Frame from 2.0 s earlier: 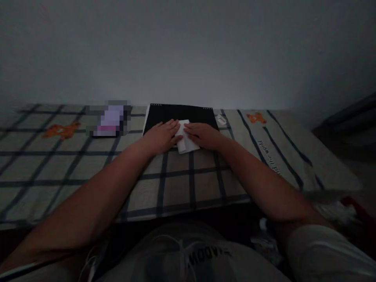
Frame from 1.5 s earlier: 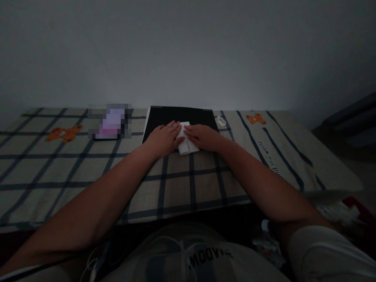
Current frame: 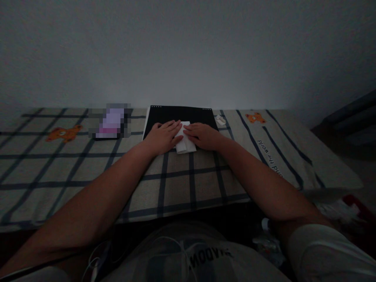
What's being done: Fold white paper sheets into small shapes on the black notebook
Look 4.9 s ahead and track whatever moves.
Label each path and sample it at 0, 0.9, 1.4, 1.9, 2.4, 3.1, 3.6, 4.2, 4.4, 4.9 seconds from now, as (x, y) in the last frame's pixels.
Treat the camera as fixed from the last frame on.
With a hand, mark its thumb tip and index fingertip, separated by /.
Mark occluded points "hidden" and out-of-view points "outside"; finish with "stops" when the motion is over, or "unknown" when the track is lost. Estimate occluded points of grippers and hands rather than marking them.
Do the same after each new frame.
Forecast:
left hand: (181, 135)/(182, 124) (182, 136)/(182, 124) (182, 136)/(182, 124) (182, 136)/(182, 124) (183, 136)/(181, 123) (176, 126)/(177, 119) (176, 129)/(178, 124) (178, 137)/(179, 124) stops

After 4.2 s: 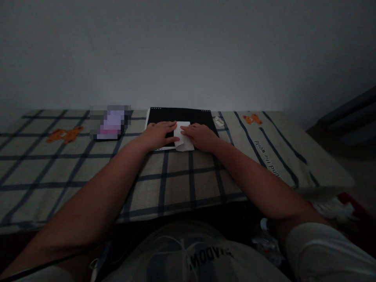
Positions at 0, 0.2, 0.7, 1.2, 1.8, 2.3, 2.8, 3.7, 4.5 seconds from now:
left hand: (177, 138)/(178, 125) (179, 141)/(178, 125) (178, 140)/(181, 127) (182, 149)/(182, 126) (177, 135)/(179, 127) (177, 129)/(178, 128) (176, 139)/(179, 128) (177, 143)/(179, 127) (177, 134)/(179, 129)

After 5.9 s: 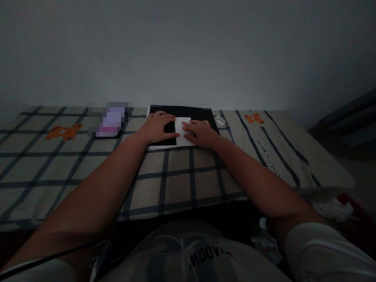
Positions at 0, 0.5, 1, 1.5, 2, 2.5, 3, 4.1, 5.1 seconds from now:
left hand: (179, 134)/(177, 121) (173, 124)/(172, 125) (174, 131)/(173, 125) (178, 145)/(176, 125) (182, 138)/(183, 129) (179, 139)/(184, 130) (178, 138)/(181, 124) (179, 137)/(179, 126) (167, 124)/(171, 120)
right hand: (185, 135)/(181, 127) (185, 137)/(179, 129) (185, 138)/(178, 130) (184, 138)/(179, 129) (186, 136)/(183, 129) (188, 135)/(182, 129) (190, 137)/(183, 133) (190, 136)/(184, 135) (189, 136)/(179, 132)

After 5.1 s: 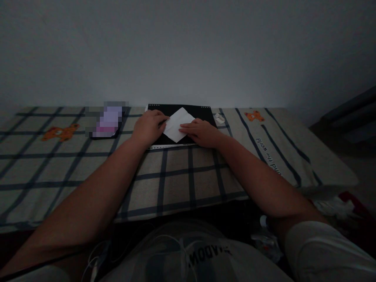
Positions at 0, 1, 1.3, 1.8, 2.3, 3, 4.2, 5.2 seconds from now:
white paper sheet: (179, 125) (182, 126) (183, 126) (181, 126) (187, 128) (184, 129) (184, 129) (183, 121)
left hand: (165, 123)/(170, 119) (172, 132)/(174, 126) (174, 132)/(179, 127) (180, 143)/(180, 121) (177, 134)/(180, 113) (180, 138)/(184, 122) (180, 140)/(182, 132) (170, 118)/(167, 123)
right hand: (188, 135)/(178, 131) (198, 133)/(193, 132) (198, 134)/(191, 129) (191, 132)/(190, 132) (189, 133)/(186, 130) (188, 141)/(184, 138) (191, 138)/(186, 132) (192, 122)/(197, 122)

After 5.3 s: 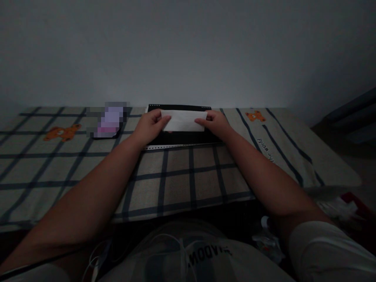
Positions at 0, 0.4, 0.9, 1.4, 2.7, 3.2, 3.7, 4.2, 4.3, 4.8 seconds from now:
white paper sheet: (184, 121) (183, 125) (183, 123) (177, 118) (181, 133) (179, 134) (182, 135) (181, 134) (180, 132) (184, 122)
left hand: (170, 118)/(165, 124) (173, 126)/(171, 118) (170, 123)/(170, 116) (161, 113)/(159, 107) (180, 125)/(178, 111) (180, 123)/(179, 109) (182, 122)/(182, 119) (181, 120)/(175, 119) (180, 118)/(174, 119) (185, 125)/(178, 126)
right hand: (194, 122)/(197, 121) (193, 124)/(197, 124) (195, 122)/(197, 122) (197, 123)/(185, 117) (182, 119)/(186, 124) (178, 127)/(184, 131) (180, 128)/(185, 131) (180, 130)/(184, 129) (180, 134)/(183, 130) (183, 126)/(187, 125)

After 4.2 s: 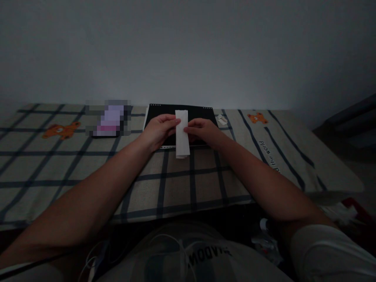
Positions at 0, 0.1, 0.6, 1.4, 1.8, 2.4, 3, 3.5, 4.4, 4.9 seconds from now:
white paper sheet: (182, 134) (181, 132) (185, 123) (187, 111) (182, 107) (186, 118) (187, 127) (187, 136) (187, 146) (185, 145)
left hand: (182, 120)/(176, 119) (181, 118)/(175, 119) (186, 126)/(179, 126) (185, 125)/(180, 123) (184, 126)/(178, 125) (185, 128)/(179, 128) (187, 127)/(181, 129) (186, 126)/(181, 127) (186, 124)/(180, 127) (185, 124)/(181, 123)
right hand: (181, 131)/(185, 130) (181, 134)/(184, 131) (184, 127)/(188, 126) (183, 128)/(189, 127) (183, 131)/(187, 127) (186, 125)/(189, 127) (186, 125)/(191, 127) (184, 127)/(191, 127) (183, 127)/(191, 129) (186, 119)/(192, 127)

